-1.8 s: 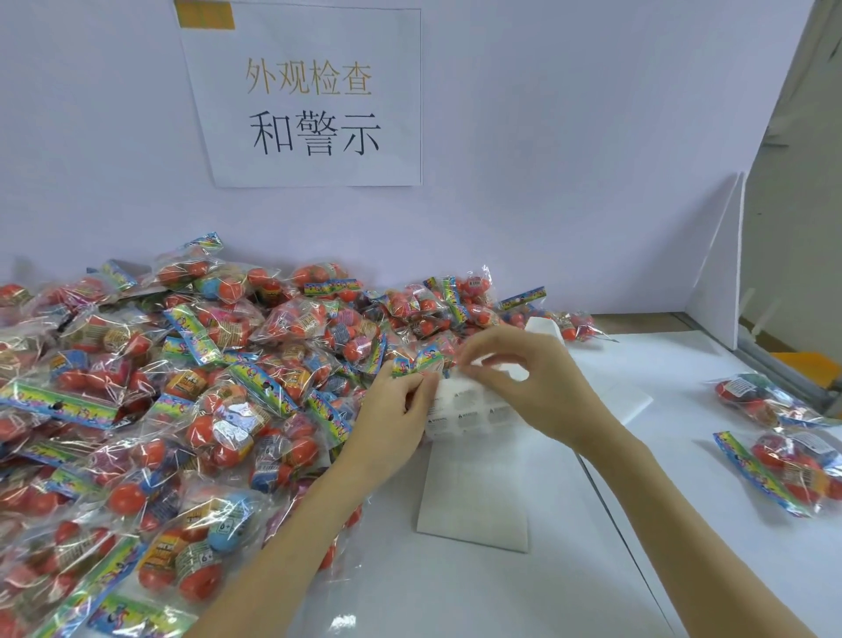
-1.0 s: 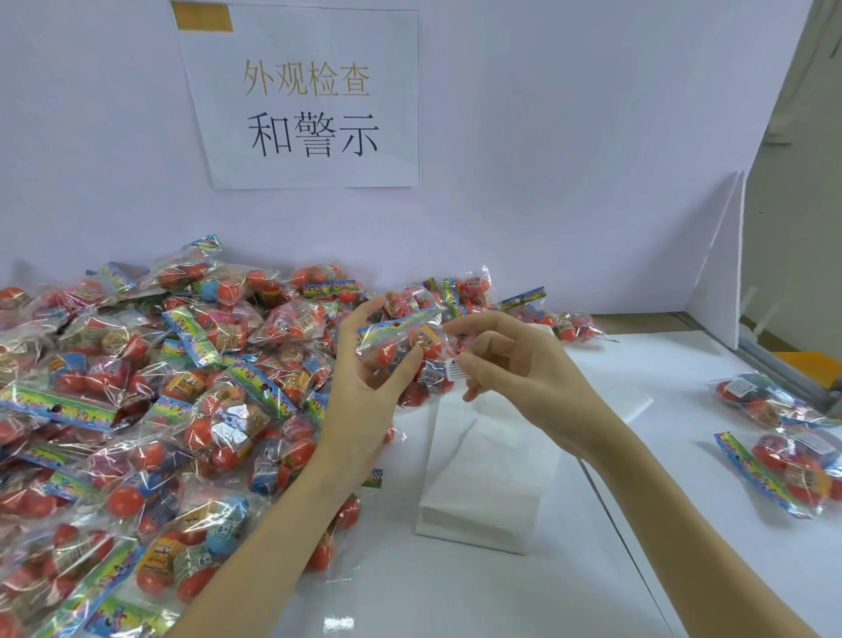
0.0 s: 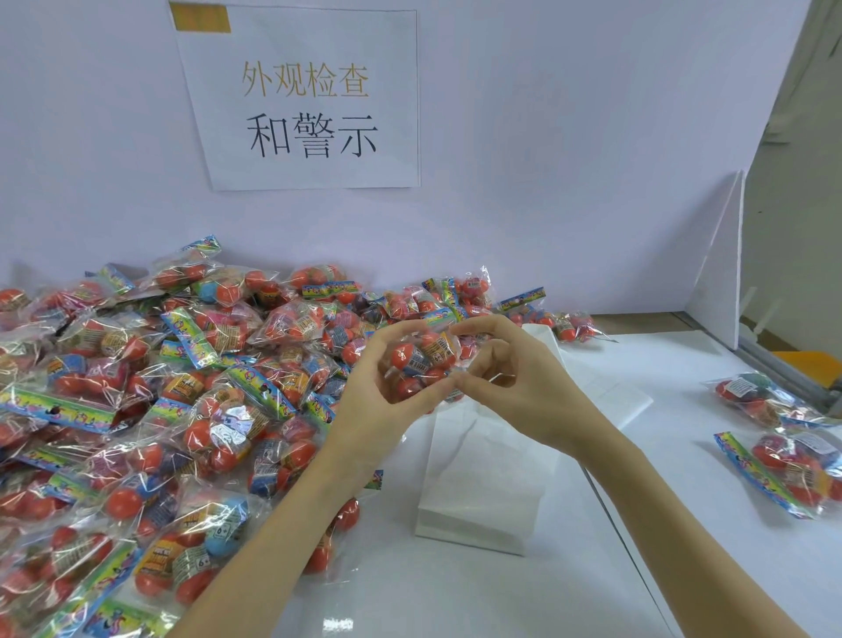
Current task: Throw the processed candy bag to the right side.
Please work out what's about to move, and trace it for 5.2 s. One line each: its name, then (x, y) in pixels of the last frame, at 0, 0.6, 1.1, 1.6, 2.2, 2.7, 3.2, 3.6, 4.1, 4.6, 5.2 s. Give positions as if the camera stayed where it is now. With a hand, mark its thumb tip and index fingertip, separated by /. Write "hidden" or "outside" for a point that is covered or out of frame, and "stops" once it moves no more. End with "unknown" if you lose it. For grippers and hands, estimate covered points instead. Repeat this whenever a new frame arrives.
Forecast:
clear bag of egg candies: (421, 359) (422, 348) (422, 328) (458, 315) hidden hidden hidden hidden hidden hidden hidden
clear bag of egg candies: hidden hidden hidden hidden hidden (387, 362) (434, 363) (443, 388) (435, 389) (435, 388) (436, 395)
small white warning sticker: (451, 387) (452, 377) (446, 366) (486, 325) hidden hidden hidden hidden hidden hidden hidden
left hand: (453, 378)/(427, 322) (440, 370)/(370, 286) (431, 365)/(366, 294) (375, 322)/(380, 317) (394, 343)/(408, 346) (421, 401)/(405, 376) (446, 374)/(422, 341) (418, 357)/(425, 358) (403, 354)/(409, 361) (423, 361)/(421, 369) (408, 356)/(418, 361)
right hand: (454, 376)/(452, 334) (461, 345)/(445, 379) (458, 354)/(457, 373) (493, 321)/(478, 333) (536, 305)/(503, 295) (496, 345)/(485, 344) (464, 346)/(445, 351) (472, 332)/(454, 364) (457, 352)/(456, 364) (458, 357)/(448, 347) (466, 344)/(450, 367)

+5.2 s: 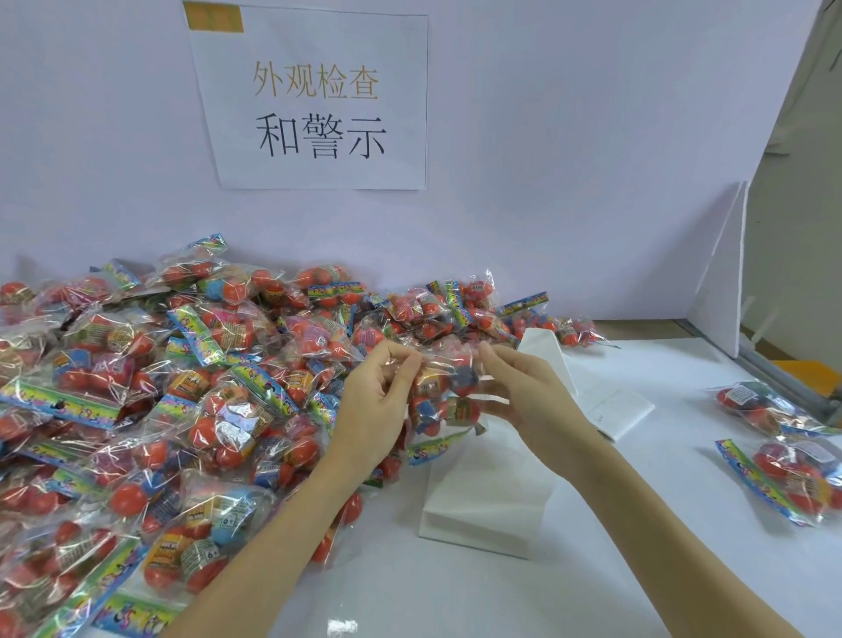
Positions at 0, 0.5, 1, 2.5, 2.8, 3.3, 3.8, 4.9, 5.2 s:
clear bag of egg candies: (442, 397) (442, 399) (445, 390) (484, 383) (484, 385) (456, 362) (432, 353) (429, 373) (406, 354)
left hand: (414, 357)/(424, 363) (429, 361)/(436, 361) (415, 353)/(428, 357) (451, 401)/(457, 382) (461, 406)/(464, 380) (435, 383)/(444, 368) (421, 361)/(423, 359) (442, 373)/(425, 326) (400, 375)/(423, 376)
right hand: (473, 347)/(456, 369) (479, 372)/(467, 365) (504, 327)/(490, 324) (483, 346)/(481, 342) (483, 344)/(479, 336) (485, 343)/(464, 356) (451, 375)/(446, 381) (461, 359)/(450, 350) (489, 527)/(460, 394)

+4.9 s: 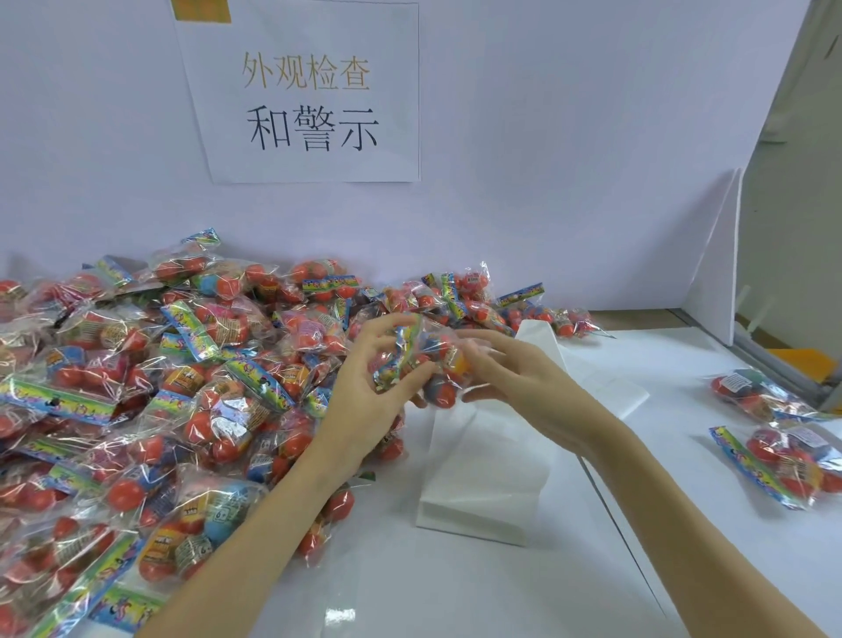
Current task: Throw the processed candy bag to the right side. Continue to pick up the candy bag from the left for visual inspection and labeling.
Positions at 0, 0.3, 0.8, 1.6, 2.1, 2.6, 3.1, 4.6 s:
clear bag of egg candies: (424, 364) (401, 347) (441, 390) (418, 359) (415, 358) (416, 358) (418, 363) (430, 362)
folded white strip of label stickers: (484, 466) (479, 456) (483, 463) (457, 457) (449, 458) (443, 461) stops
left hand: (436, 365)/(418, 318) (395, 368)/(418, 368) (481, 491)/(481, 433) (441, 390)/(439, 397) (438, 381)/(439, 404) (434, 379)/(437, 406) (432, 380)/(431, 410) (445, 396)/(445, 405)
right hand: (455, 350)/(445, 342) (485, 516)/(456, 386) (485, 400)/(483, 401) (470, 385)/(461, 379) (467, 383)/(453, 372) (461, 392)/(442, 374) (464, 394)/(440, 375) (454, 403)/(463, 402)

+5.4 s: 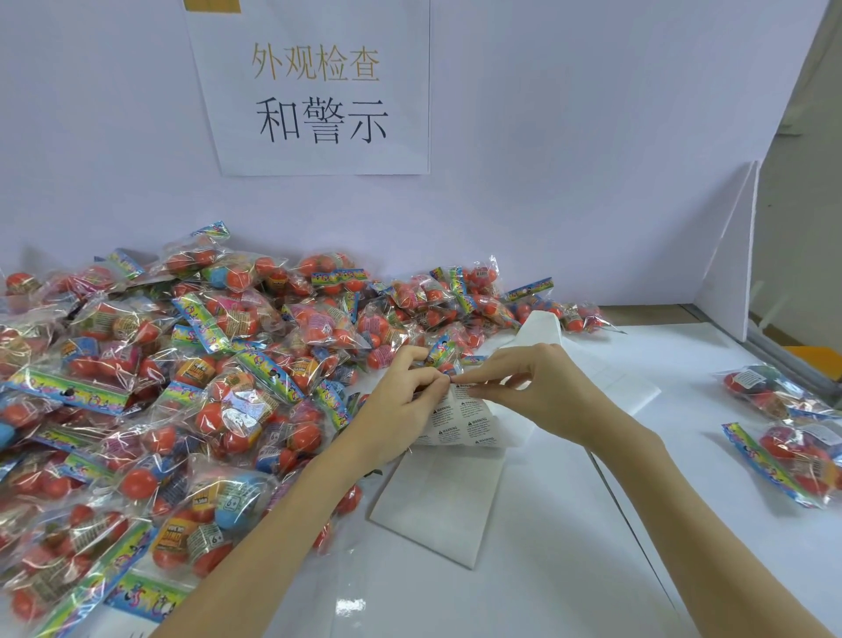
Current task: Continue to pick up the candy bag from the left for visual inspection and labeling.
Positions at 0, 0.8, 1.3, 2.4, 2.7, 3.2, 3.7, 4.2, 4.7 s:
clear bag of egg candies: (441, 358) (422, 350) (421, 340) (426, 340) (427, 337) (422, 339) (484, 296) hidden hidden
clear bag of egg candies: hidden hidden (390, 425) (390, 425) (390, 425) (390, 425) (390, 425) (390, 425) (397, 359)
small white warning sticker: (458, 391) (491, 336) (460, 362) (446, 373) (451, 367) (445, 375) (511, 331) hidden hidden
left hand: (445, 377)/(440, 409) (428, 354)/(440, 340) (425, 345)/(398, 304) (445, 360)/(421, 299) (444, 358)/(412, 292) (419, 338)/(397, 303) (381, 319)/(393, 307) (395, 362)/(415, 348) (422, 346)/(414, 337)
right hand: (473, 391)/(458, 375) (499, 328)/(490, 325) (465, 350)/(462, 311) (454, 361)/(465, 318) (464, 334)/(455, 350) (447, 359)/(453, 376) (516, 301)/(490, 326) (563, 303)/(516, 277) (469, 360)/(456, 353)

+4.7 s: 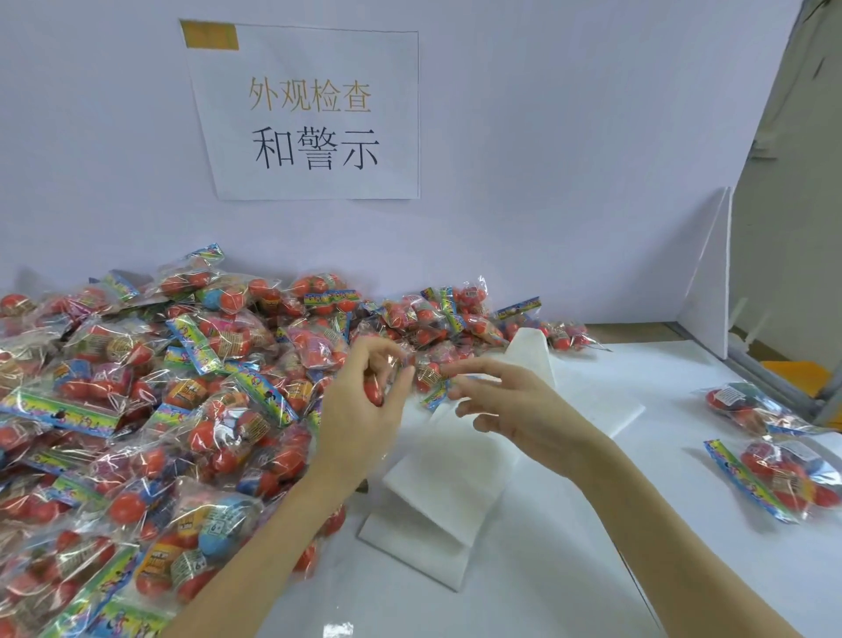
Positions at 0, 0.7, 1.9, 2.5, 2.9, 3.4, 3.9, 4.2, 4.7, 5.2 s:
clear bag of egg candies: (384, 381) (433, 386) (456, 399) (450, 394) (440, 397) (424, 376) (434, 404) (426, 395) (440, 420) (430, 404)
left hand: (410, 366)/(403, 358) (411, 364)/(412, 359) (429, 391)/(440, 385) (423, 379)/(431, 383) (412, 373)/(417, 384) (396, 372)/(396, 393) (410, 365)/(423, 387) (396, 356)/(411, 372) (430, 377)/(433, 372) (408, 361)/(423, 369)
right hand: (457, 380)/(445, 373) (436, 379)/(434, 369) (466, 351)/(454, 371) (454, 364)/(460, 354) (463, 355)/(453, 376) (453, 351)/(440, 367) (453, 370)/(441, 392) (456, 353)/(438, 380) (452, 364)/(441, 379) (456, 360)/(449, 378)

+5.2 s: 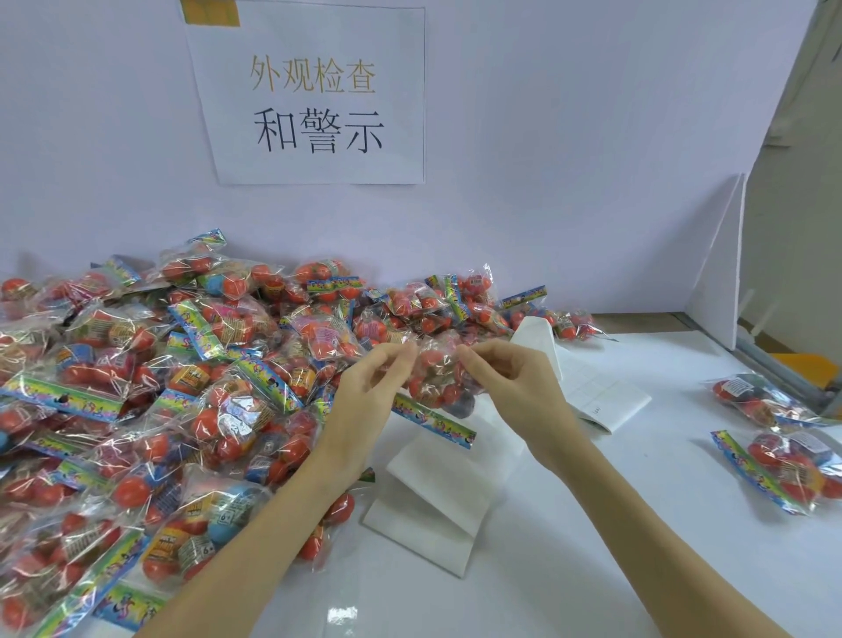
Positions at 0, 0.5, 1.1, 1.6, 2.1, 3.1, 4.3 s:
clear bag of egg candies: (435, 391) (440, 386) (455, 395) (445, 385) (447, 362) (442, 365) (417, 352)
folded white strip of label stickers: (441, 484) (441, 484) (441, 484) (441, 484) (441, 484) (441, 484) (448, 460)
left hand: (413, 348)/(428, 357) (402, 347)/(410, 358) (435, 366)/(436, 347) (405, 347)/(409, 354) (406, 349)/(411, 350) (436, 365)/(438, 351) (450, 383)/(444, 369)
right hand: (462, 348)/(454, 366) (470, 338)/(450, 356) (470, 338)/(454, 349) (456, 347)/(453, 367) (462, 341)/(450, 355) (443, 396)/(433, 368) (469, 377)/(448, 372)

